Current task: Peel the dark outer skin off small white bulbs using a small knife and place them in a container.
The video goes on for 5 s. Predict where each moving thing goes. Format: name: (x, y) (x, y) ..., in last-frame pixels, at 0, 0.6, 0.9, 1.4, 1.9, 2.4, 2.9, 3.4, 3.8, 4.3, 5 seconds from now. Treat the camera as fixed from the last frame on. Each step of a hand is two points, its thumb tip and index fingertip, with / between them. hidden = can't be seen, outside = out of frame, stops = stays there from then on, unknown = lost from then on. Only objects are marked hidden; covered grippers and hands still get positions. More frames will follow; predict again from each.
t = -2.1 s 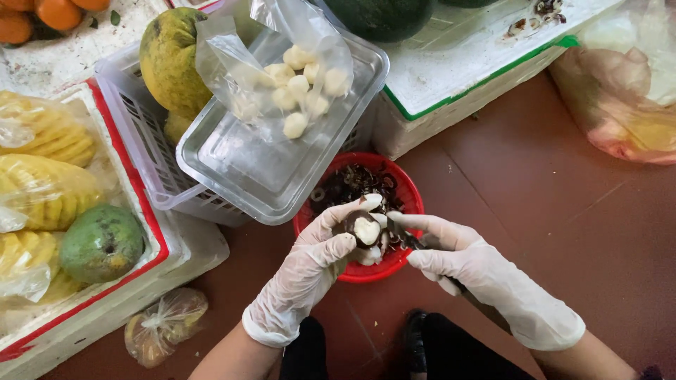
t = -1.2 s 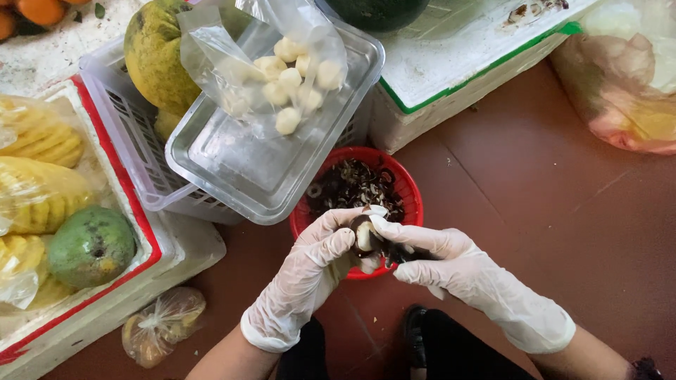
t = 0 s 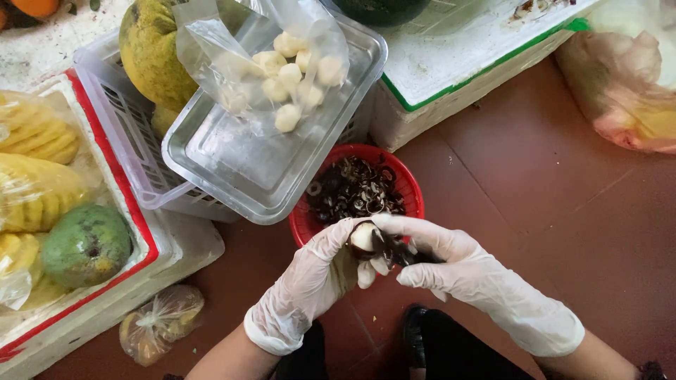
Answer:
water chestnut (small white bulb): (364, 237) (367, 219) (368, 227) (368, 237) (364, 227) (361, 238) (351, 247) (353, 236) (351, 246) (352, 230) (353, 233)
small dark knife: (427, 260) (426, 251) (428, 251) (429, 260) (423, 253) (417, 256) (414, 263) (415, 257) (416, 275) (409, 255) (416, 269)
left hand: (349, 222)/(371, 248) (362, 235)/(372, 203) (362, 240)/(385, 212) (356, 239)/(388, 231) (355, 232)/(359, 209) (350, 242)/(359, 219) (347, 239)/(385, 232) (342, 245)/(355, 215) (352, 254)/(363, 221) (347, 231)/(354, 210) (345, 240)/(359, 209)
right hand: (402, 276)/(383, 219) (398, 262)/(385, 204) (407, 269)/(393, 215) (404, 276)/(385, 222) (398, 272)/(387, 216) (393, 271)/(378, 219) (391, 278)/(374, 227) (394, 276)/(375, 218) (383, 283)/(368, 222) (380, 271)/(371, 217) (392, 276)/(372, 217)

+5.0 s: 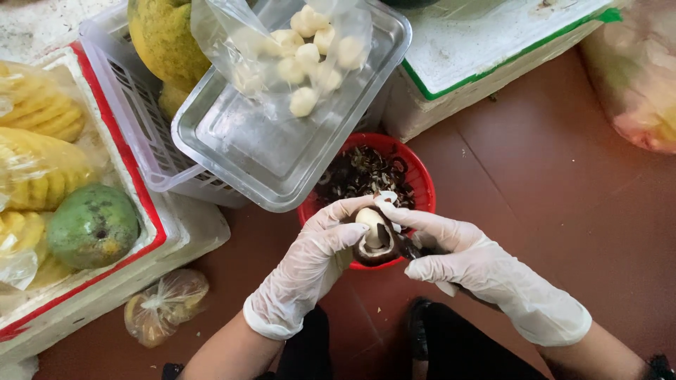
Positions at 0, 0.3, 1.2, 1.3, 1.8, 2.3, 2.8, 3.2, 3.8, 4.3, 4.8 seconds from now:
water chestnut (small white bulb): (371, 225) (373, 221) (373, 209) (376, 207) (399, 210) (400, 230) (410, 274) (414, 246) (396, 238) (378, 258) (359, 249)
small dark knife: (434, 264) (433, 255) (429, 227) (431, 228) (462, 246) (476, 283) (486, 309) (512, 340) (460, 277) (458, 337) (433, 315)
left hand: (363, 232)/(377, 201) (373, 218)/(380, 184) (368, 202)/(378, 184) (371, 198)/(383, 179) (394, 203)/(423, 172) (404, 235)/(405, 199) (443, 281)/(434, 225) (432, 254)/(429, 205) (418, 247)/(408, 201) (398, 280)/(388, 214) (387, 279)/(373, 210)
right hand: (409, 269)/(389, 209) (395, 261)/(387, 211) (398, 245)/(391, 191) (396, 244)/(391, 192) (437, 243)/(415, 185) (440, 281)/(417, 205) (438, 299)/(428, 231) (446, 320)/(443, 218) (411, 285)/(418, 221) (416, 314)/(403, 245) (384, 298)/(384, 236)

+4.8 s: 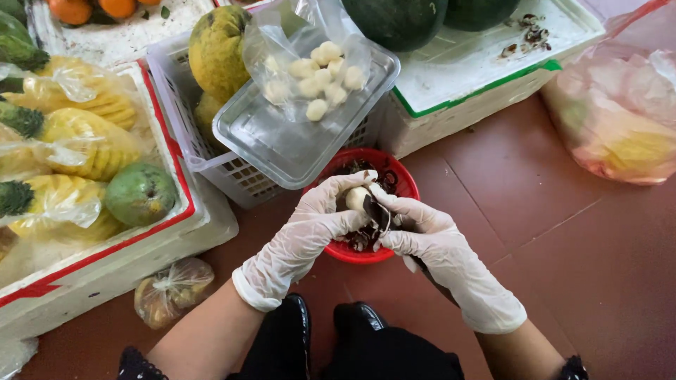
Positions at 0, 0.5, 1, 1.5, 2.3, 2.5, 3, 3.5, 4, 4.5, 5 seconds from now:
water chestnut (small white bulb): (358, 201) (362, 189) (374, 189) (374, 191) (372, 188) (373, 189) (370, 187) (369, 190) (369, 181) stops
small dark knife: (412, 253) (406, 226) (417, 226) (422, 231) (419, 230) (421, 230) (414, 228) (413, 226) (409, 212) (414, 221) (414, 221)
left hand: (378, 218)/(370, 176) (385, 208)/(376, 173) (392, 215)/(391, 171) (379, 208)/(393, 166) (391, 199)/(390, 175) (391, 206)/(392, 178) (389, 195)/(389, 168) (386, 204)/(387, 176) (388, 200)/(380, 169) (386, 191)/(379, 165) (383, 195)/(379, 160)
right hand: (375, 238)/(377, 197) (376, 228)/(378, 184) (386, 214)/(384, 177) (394, 218)/(388, 184) (392, 221)/(389, 188) (393, 221)/(388, 192) (386, 221)/(385, 181) (386, 221)/(383, 181) (382, 217)/(383, 177) (382, 209)/(381, 173) (385, 207)/(385, 172)

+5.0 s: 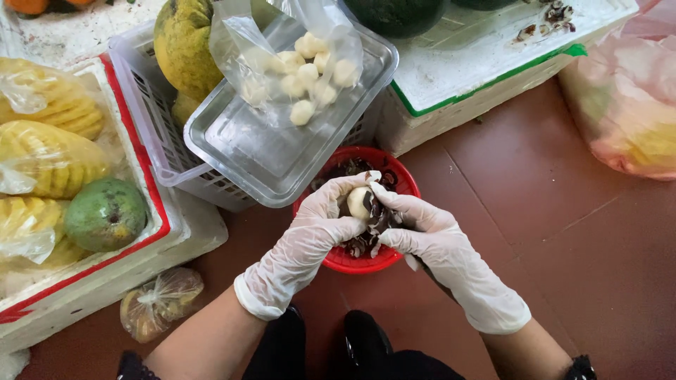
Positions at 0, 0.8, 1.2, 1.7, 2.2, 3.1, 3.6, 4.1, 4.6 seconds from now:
small dark knife: (411, 250) (418, 253) (419, 252) (410, 232) (422, 252) (440, 247) (442, 246) (431, 257) (413, 257)
left hand: (374, 225)/(371, 179) (379, 229)/(382, 183) (379, 230)/(383, 178) (376, 219)/(374, 184) (383, 211)/(373, 173) (384, 217)/(384, 179) (379, 216)/(388, 182) (370, 207)/(371, 174) (371, 211)/(378, 180)
right hand: (378, 235)/(378, 190) (385, 233)/(383, 193) (380, 233)/(378, 191) (376, 235)/(378, 184) (391, 229)/(388, 192) (419, 218)/(408, 179) (423, 217)/(412, 174) (403, 233)/(396, 196) (387, 244)/(379, 194)

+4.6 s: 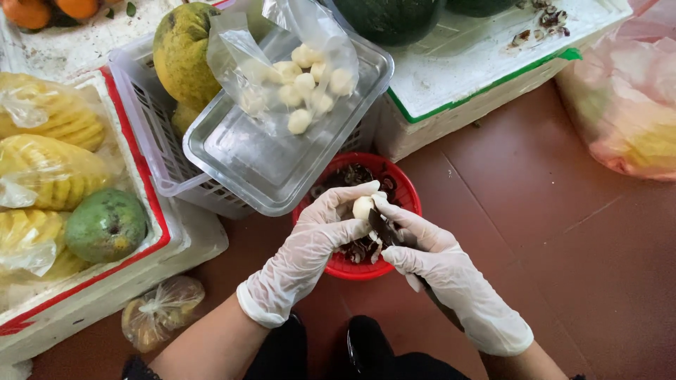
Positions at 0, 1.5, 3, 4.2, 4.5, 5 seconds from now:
small dark knife: (412, 265) (403, 254) (422, 265) (417, 266) (422, 268) (413, 265)
left hand: (369, 219)/(376, 189) (375, 228)/(373, 185) (372, 229)/(374, 183) (376, 226)/(377, 191) (378, 224)/(380, 194) (379, 232)/(381, 194)
right hand: (385, 252)/(377, 202) (383, 259)/(384, 197) (398, 239)/(392, 193) (395, 241)/(380, 201) (402, 246)/(385, 204) (389, 249)/(384, 199)

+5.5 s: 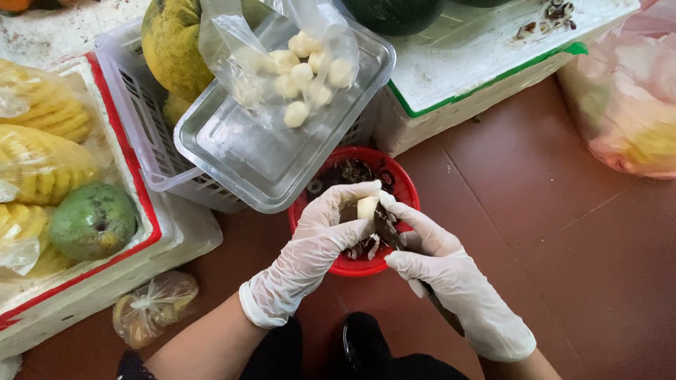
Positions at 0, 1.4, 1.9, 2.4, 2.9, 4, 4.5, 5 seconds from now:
small dark knife: (413, 266) (411, 265) (428, 268) (413, 265) (409, 265) (428, 268) (414, 269) (414, 268)
right hand: (390, 259)/(387, 203) (390, 237)/(384, 193) (415, 240)/(397, 192) (386, 255)/(390, 193) (384, 255)/(383, 197) (408, 241)/(399, 193) (390, 259)/(388, 200) (391, 256)/(387, 200)

